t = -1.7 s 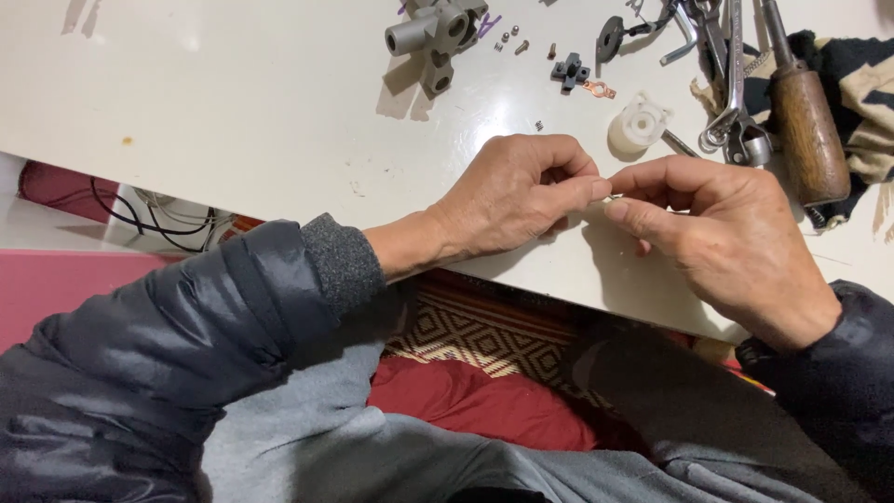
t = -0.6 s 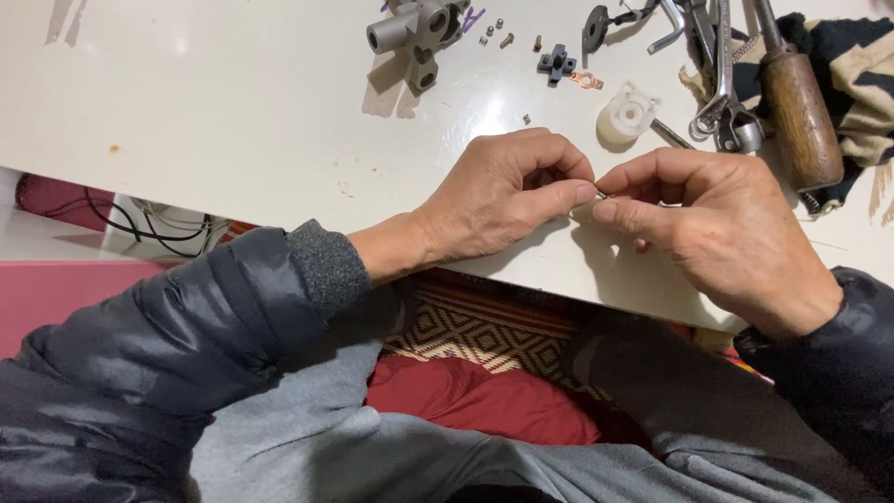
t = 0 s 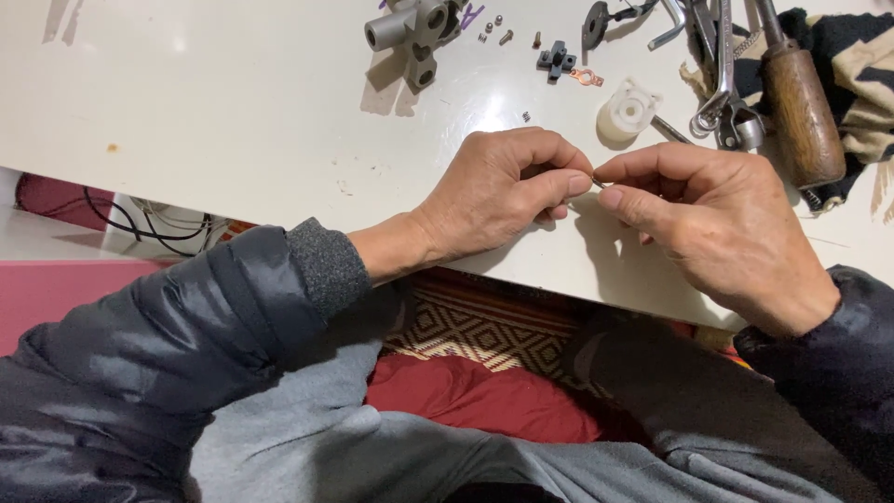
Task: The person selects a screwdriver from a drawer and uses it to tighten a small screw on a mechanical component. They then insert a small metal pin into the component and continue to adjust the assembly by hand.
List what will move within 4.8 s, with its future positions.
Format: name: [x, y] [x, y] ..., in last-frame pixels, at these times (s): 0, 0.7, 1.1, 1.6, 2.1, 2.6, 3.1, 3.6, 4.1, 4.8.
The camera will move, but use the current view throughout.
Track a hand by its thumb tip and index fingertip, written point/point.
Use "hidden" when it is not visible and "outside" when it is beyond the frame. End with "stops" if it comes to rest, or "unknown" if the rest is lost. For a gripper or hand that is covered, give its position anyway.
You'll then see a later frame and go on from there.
small screwdriver with clear yellowish handle: [601, 183] [602, 181] [603, 183] [601, 186] [599, 187] [596, 191] [599, 192] [601, 193] [662, 245] [661, 247]

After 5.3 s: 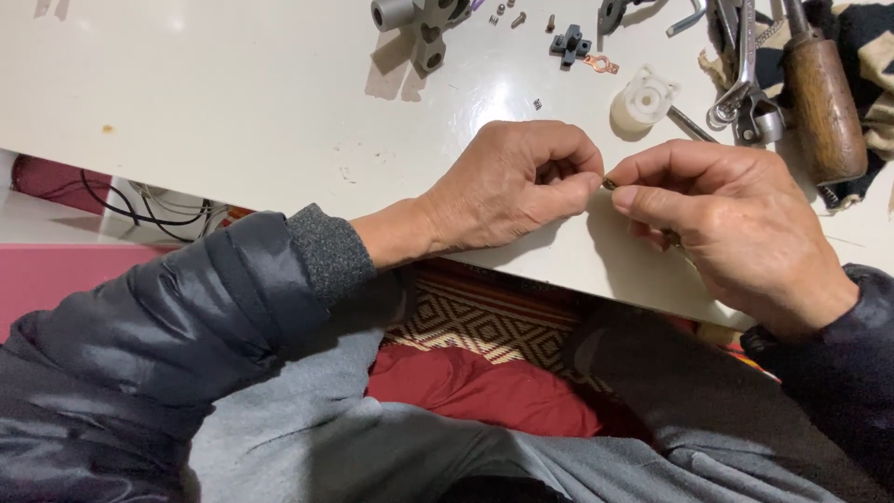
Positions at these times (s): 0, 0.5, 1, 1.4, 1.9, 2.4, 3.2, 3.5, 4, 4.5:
small screwdriver with clear yellowish handle: [670, 239] [653, 228] [661, 237] [672, 237] [687, 258] [686, 256] [673, 235] [670, 232] [617, 176] [616, 183]
tiny metal spring: [606, 182] [607, 185] [607, 188] [605, 178] [609, 176] [611, 176] [608, 163] [608, 162] [605, 165] [605, 176]
left hand: [586, 187]/[588, 194] [591, 187]/[588, 187] [589, 186]/[587, 192] [586, 178]/[586, 190] [592, 177]/[594, 189] [594, 182]/[597, 188] [591, 169]/[595, 174] [590, 166]/[596, 170] [593, 171]/[592, 180] [589, 183]/[590, 189]
right hand: [629, 204]/[610, 193] [631, 205]/[608, 198] [627, 208]/[608, 203] [633, 200]/[616, 194] [627, 186]/[614, 190] [630, 183]/[614, 192] [658, 170]/[626, 157] [640, 194]/[617, 161] [636, 199]/[614, 174] [635, 203]/[613, 188]

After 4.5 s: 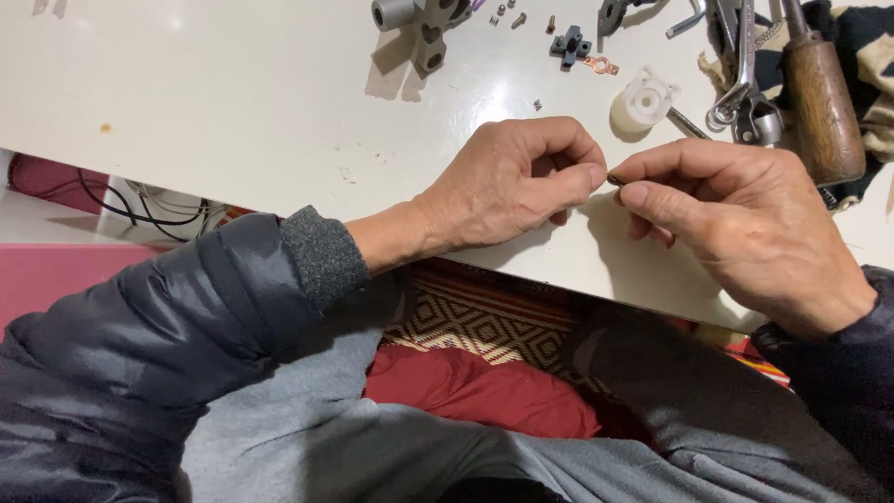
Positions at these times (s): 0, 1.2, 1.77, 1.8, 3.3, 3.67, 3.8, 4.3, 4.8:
small screwdriver with clear yellowish handle: [620, 183] hidden hidden hidden [623, 175] [662, 184] [677, 188] stops
tiny metal spring: [609, 176] [610, 198] hidden hidden [602, 157] [603, 150] [605, 148] [608, 154] [609, 157]
left hand: [593, 183]/[594, 189] [595, 194]/[590, 203] [592, 193]/[582, 208] [592, 192]/[582, 209] [583, 160]/[589, 166] [587, 149]/[596, 156] [588, 147]/[596, 154] [590, 155]/[598, 159] [592, 164]/[600, 168]
right hand: [639, 203]/[617, 189] [627, 212]/[608, 205] [626, 209]/[609, 191] [625, 208]/[609, 191] [635, 191]/[617, 169] [639, 178]/[632, 171] [630, 173]/[636, 148] [621, 168]/[618, 151] [626, 170]/[626, 160]

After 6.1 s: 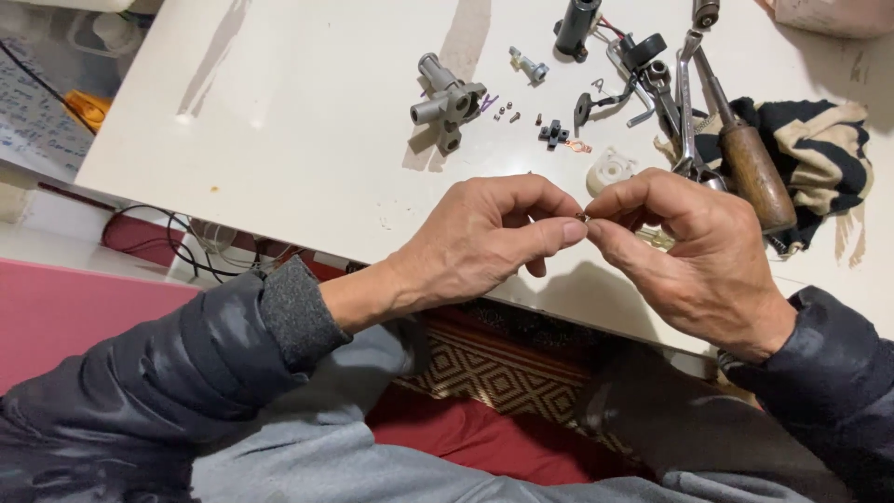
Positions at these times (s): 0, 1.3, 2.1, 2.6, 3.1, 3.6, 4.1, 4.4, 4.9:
small screwdriver with clear yellowish handle: [652, 238] [658, 235] [620, 234] [602, 244] [600, 246] [598, 249] [601, 248] [602, 251] [601, 256]
tiny metal spring: [585, 219] [612, 215] [567, 223] [566, 230] [563, 231] [564, 235] stops
left hand: [568, 234]/[578, 228] [594, 225]/[607, 215] [550, 236]/[562, 222] [550, 239]/[563, 228] [551, 239]/[561, 232] [561, 249]/[562, 230] [562, 249]/[564, 232] [561, 250]/[565, 235] [563, 253]/[562, 246]
right hand: [594, 235]/[595, 221] [678, 246]/[681, 220] [639, 254]/[611, 223] [628, 262]/[579, 231] [621, 261]/[578, 234] [619, 262]/[581, 239] [616, 266]/[586, 240] [625, 267]/[590, 240] [623, 271]/[590, 244]

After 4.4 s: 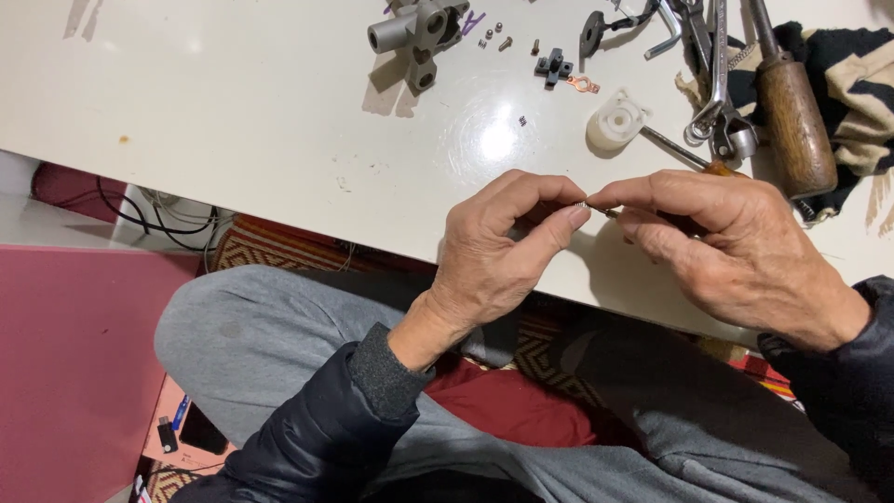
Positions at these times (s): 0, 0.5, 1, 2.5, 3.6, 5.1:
left hand: [577, 219]/[581, 203] [579, 223]/[577, 214] [578, 223]/[577, 216] [567, 222]/[568, 219] [559, 219]/[574, 185] [568, 219]/[576, 206]

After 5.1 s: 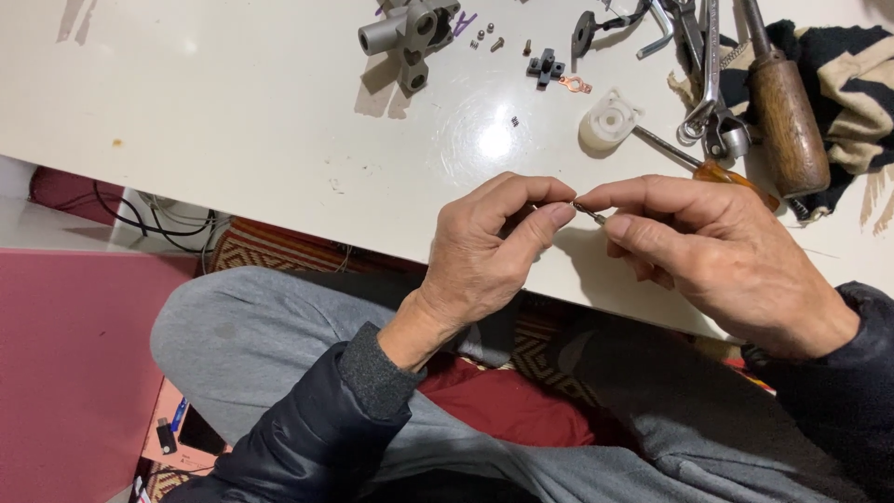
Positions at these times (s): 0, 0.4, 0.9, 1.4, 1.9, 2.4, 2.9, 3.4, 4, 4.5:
left hand: [563, 214]/[571, 201] [567, 221]/[568, 214] [568, 223]/[567, 220] [561, 217]/[565, 219] [559, 212]/[566, 218] [552, 208]/[565, 194] [559, 211]/[566, 199] [553, 206]/[560, 191] [556, 210]/[567, 192] [560, 212]/[564, 202]

